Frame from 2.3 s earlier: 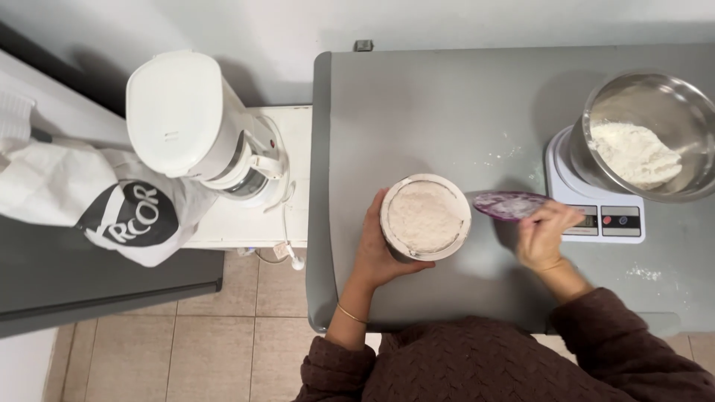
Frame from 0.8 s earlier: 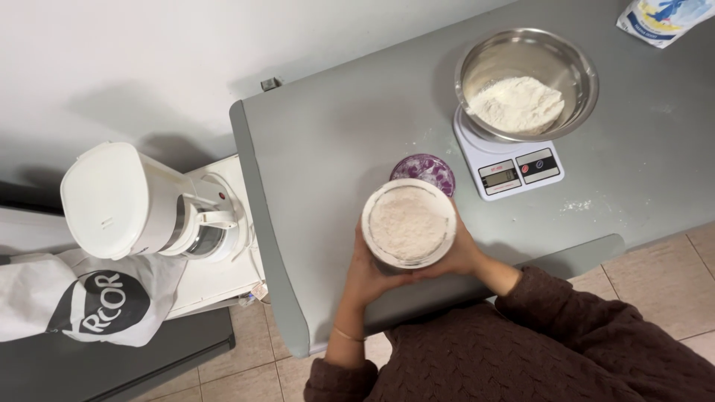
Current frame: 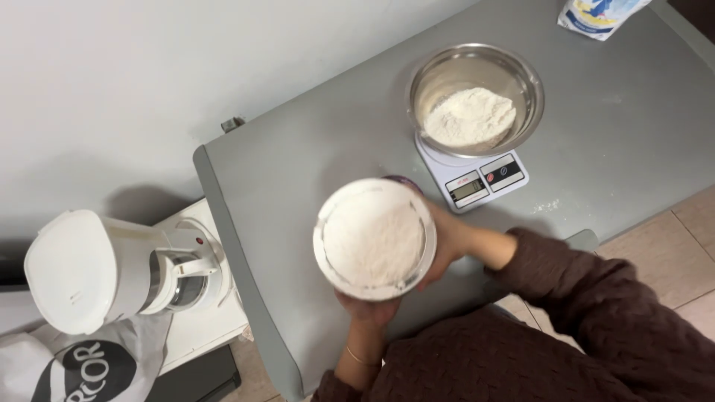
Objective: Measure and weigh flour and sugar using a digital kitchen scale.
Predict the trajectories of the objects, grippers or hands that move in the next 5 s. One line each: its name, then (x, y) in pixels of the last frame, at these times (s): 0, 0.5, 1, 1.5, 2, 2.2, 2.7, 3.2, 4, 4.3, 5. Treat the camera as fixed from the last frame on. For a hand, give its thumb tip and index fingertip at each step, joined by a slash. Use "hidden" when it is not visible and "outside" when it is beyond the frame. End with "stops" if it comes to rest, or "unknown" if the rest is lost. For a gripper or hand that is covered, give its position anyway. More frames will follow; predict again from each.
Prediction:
metal flour can: (374, 242) (368, 187) (358, 184) (368, 176) (350, 173) (355, 170) (360, 174) (372, 175) (362, 167) (361, 166) (371, 174)
left hand: (330, 270)/(361, 227) (331, 234)/(353, 189) (325, 237)/(329, 191) (336, 229)/(312, 184) (319, 228)/(325, 183) (322, 227)/(324, 184) (325, 225)/(334, 180) (336, 224)/(320, 174) (325, 227)/(336, 185) (326, 227)/(338, 185) (335, 230)/(318, 186)
right hand: (418, 291)/(384, 193) (419, 193)/(357, 152) (409, 171)/(336, 159) (416, 119)/(377, 120) (451, 137)/(425, 126) (454, 123)/(428, 103) (419, 162)/(356, 140) (420, 148)/(379, 152) (453, 146)/(425, 132) (445, 123)/(431, 116) (429, 115)/(404, 94)

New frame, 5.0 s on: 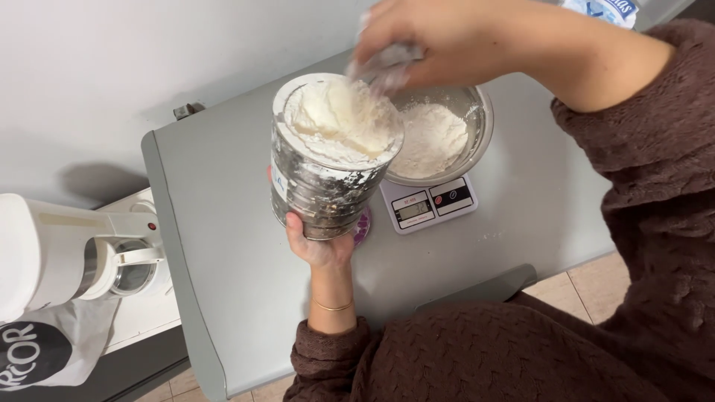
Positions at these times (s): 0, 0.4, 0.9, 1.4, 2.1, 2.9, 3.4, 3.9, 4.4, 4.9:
metal flour can: (332, 159) (333, 163) (325, 152) (322, 146) (318, 149) (328, 157) (317, 188) (256, 249) (266, 233) (261, 233)
left hand: (287, 215)/(278, 168) (289, 214)/(278, 164) (282, 213)/(287, 165) (280, 211)/(300, 164) (275, 217)/(298, 164) (283, 215)/(303, 171) (283, 238)/(308, 188) (226, 276)/(236, 250) (225, 254)/(237, 230) (186, 254)/(200, 211)
right hand: (380, 97)/(355, 74) (371, 143)/(326, 142) (395, 67)/(369, 40) (427, 99)/(399, 98) (444, 115)/(417, 129) (393, 97)/(379, 67) (385, 69)/(342, 55) (271, 191)/(242, 167) (289, 190)/(266, 168) (293, 161)/(279, 129)

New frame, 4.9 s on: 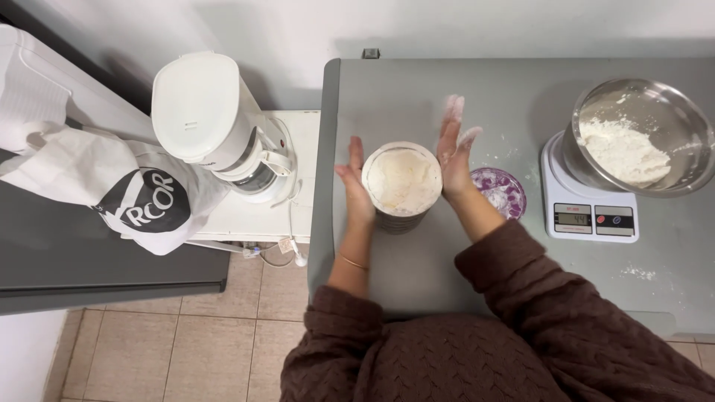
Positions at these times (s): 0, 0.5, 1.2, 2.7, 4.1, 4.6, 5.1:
metal flour can: (401, 186) (399, 187) (388, 195) (394, 182) (384, 193) (378, 185) (404, 174)
purple plastic lid: (497, 195) (497, 195) (497, 195) (461, 148) (379, 174) (375, 174) (381, 167)
left hand: (331, 173)/(345, 141) (334, 165)/(350, 141) (323, 194)/(366, 165) (475, 241)/(477, 234) (355, 159)/(362, 142) (352, 155)/(359, 136) (346, 151)/(342, 125)
right hand: (482, 132)/(463, 97) (477, 133)/(462, 96) (442, 157)/(416, 133) (475, 132)/(474, 123) (373, 218)/(373, 138) (369, 222)/(370, 140) (368, 217)/(363, 130)

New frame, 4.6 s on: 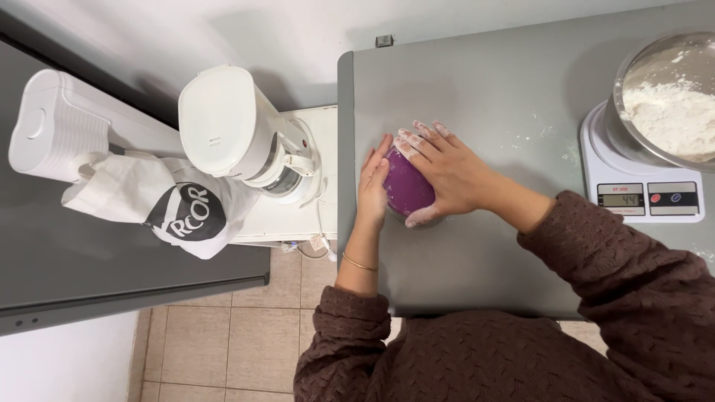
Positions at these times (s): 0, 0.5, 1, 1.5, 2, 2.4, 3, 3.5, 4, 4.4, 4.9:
metal flour can: (416, 188) (442, 175) (442, 175) (442, 175) (442, 175) (442, 175) (442, 175) (442, 175) (442, 175) (442, 175) (434, 180)
purple plastic lid: (412, 178) (419, 172) (456, 161) (456, 161) (456, 161) (456, 161) (456, 161) (456, 161) (456, 161) (456, 161) (444, 173)
left hand: (385, 158)/(391, 137) (379, 155)/(372, 128) (550, 195)/(545, 147) outside (682, 44)/(703, 68) outside outside (671, 41)/(701, 43) (453, 119)/(450, 78) (364, 174)/(366, 161) (425, 222)/(413, 174)
right hand: (410, 226)/(403, 142) (408, 221)/(395, 132) (549, 170)/(548, 156) (673, 109)/(657, 93) outside/(714, 86) (681, 113)/(677, 103) outside/(714, 65) (692, 89)/(687, 80) (587, 137)/(609, 147) (437, 151)/(459, 99) (424, 225)/(452, 158)

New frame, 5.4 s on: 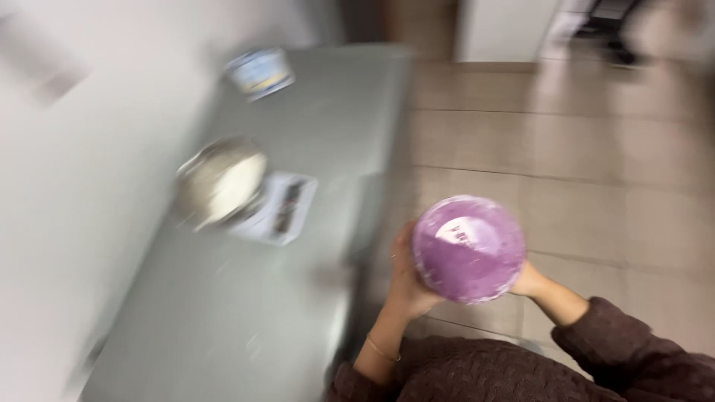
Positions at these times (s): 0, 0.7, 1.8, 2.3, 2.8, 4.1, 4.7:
metal flour can: (466, 252) outside outside outside outside hidden hidden
purple plastic lid: (469, 249) outside outside outside outside hidden hidden
left hand: (466, 290)/(408, 222) outside outside outside outside outside/(676, 72) outside
right hand: (472, 276)/(463, 235) (650, 373)/(662, 351) outside outside outside outside outside

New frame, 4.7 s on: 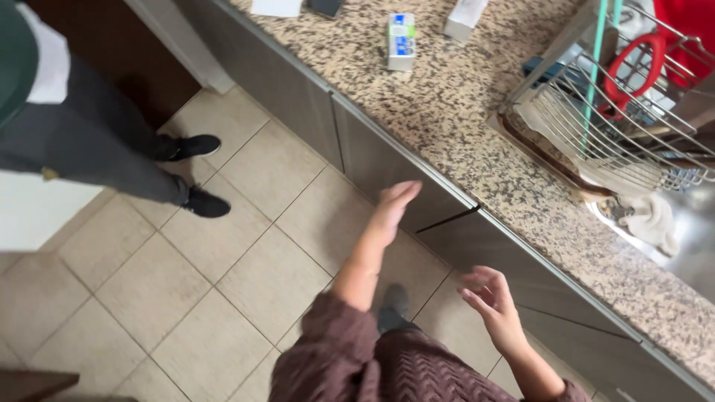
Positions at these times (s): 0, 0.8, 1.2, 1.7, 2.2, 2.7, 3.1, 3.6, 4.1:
left hand: (416, 186)/(421, 184) outside outside outside outside outside outside outside outside
right hand: (469, 292)/(477, 269) outside outside outside outside outside outside outside outside

